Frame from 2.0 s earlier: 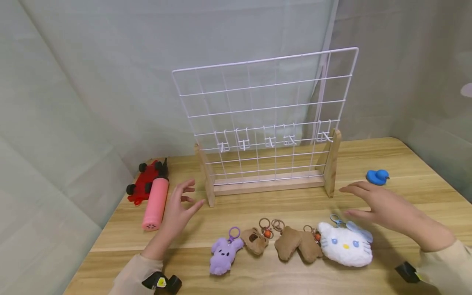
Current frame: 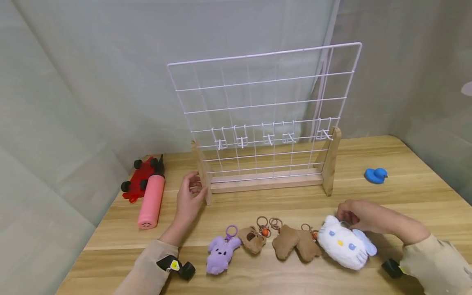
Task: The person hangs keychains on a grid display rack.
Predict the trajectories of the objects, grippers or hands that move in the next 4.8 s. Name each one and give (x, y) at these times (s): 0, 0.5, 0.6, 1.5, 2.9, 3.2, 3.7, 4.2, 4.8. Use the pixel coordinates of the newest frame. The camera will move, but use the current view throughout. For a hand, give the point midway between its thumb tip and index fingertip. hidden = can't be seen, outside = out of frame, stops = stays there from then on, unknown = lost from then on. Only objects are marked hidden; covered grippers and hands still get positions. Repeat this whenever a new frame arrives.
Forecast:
white Hello Kitty plush keychain: (344, 244) (345, 244) (345, 244) (345, 244) (342, 200) (338, 184) (325, 169) (319, 168) (319, 166)
right hand: (337, 227) (339, 228) (339, 228) (343, 215) (348, 175) (343, 160) (329, 141) (326, 141) (331, 137)

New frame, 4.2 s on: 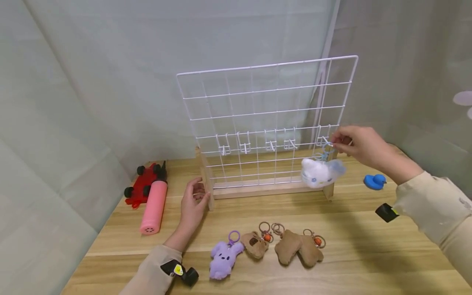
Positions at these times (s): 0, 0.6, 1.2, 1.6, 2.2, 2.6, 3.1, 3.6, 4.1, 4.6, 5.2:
brown capybara plush keychain: (310, 252) (310, 252) (310, 252) (310, 252) (310, 252) (310, 252) (310, 252) (310, 250) (310, 250) (311, 249) (316, 226)
right hand: (325, 146) (331, 143) (337, 168) (334, 195) (322, 225) (314, 238) (312, 242) (314, 243) (317, 239) (320, 229) (315, 209)

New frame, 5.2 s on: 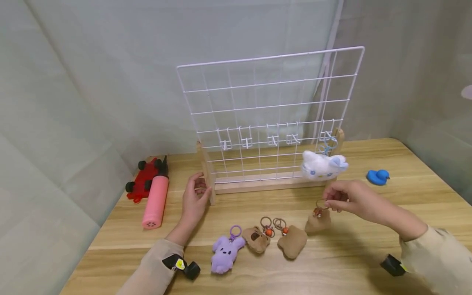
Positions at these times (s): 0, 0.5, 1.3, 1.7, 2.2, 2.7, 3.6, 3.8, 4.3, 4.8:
brown capybara plush keychain: (318, 222) (317, 202) (306, 180) (299, 168) (297, 165) (295, 165) stops
right hand: (317, 205) (314, 185) (305, 157) (300, 146) (295, 143) (293, 144) (298, 148) (300, 153) (299, 178) (285, 201)

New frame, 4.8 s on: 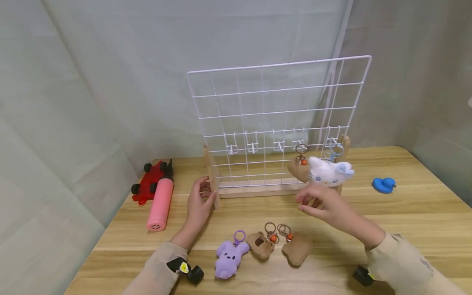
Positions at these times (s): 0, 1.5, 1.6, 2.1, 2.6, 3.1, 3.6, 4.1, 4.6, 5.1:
brown capybara plush keychain: (297, 249) (297, 251) (297, 251) (297, 251) (297, 252) (298, 252) (297, 251) (294, 235) (294, 226) (291, 214)
right hand: (290, 206) (278, 231) (278, 231) (279, 231) (280, 229) (282, 225) (284, 219) (288, 210) (289, 201) (288, 189)

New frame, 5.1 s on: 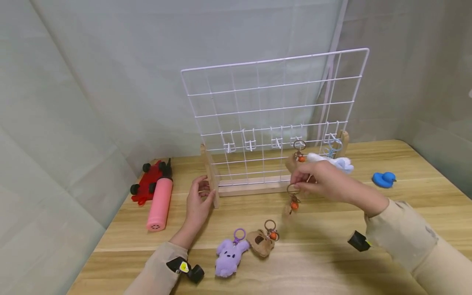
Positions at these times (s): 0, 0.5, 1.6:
brown capybara plush keychain: (290, 212) (289, 198) (281, 171)
right hand: (287, 187) (286, 173) (280, 147)

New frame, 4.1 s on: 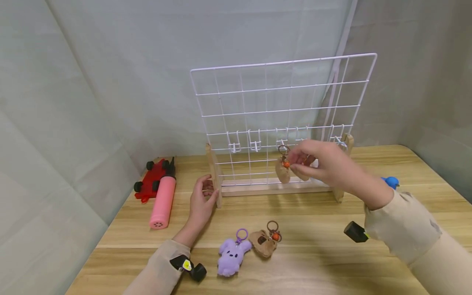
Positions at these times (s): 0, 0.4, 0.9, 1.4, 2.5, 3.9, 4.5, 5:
brown capybara plush keychain with dark snout: (263, 243) (263, 243) (263, 243) (263, 243) (263, 244) (263, 244) (262, 242) (271, 224)
right hand: (283, 166) (282, 185) (278, 202) (274, 216) (267, 225) (267, 228) (268, 222) (269, 206)

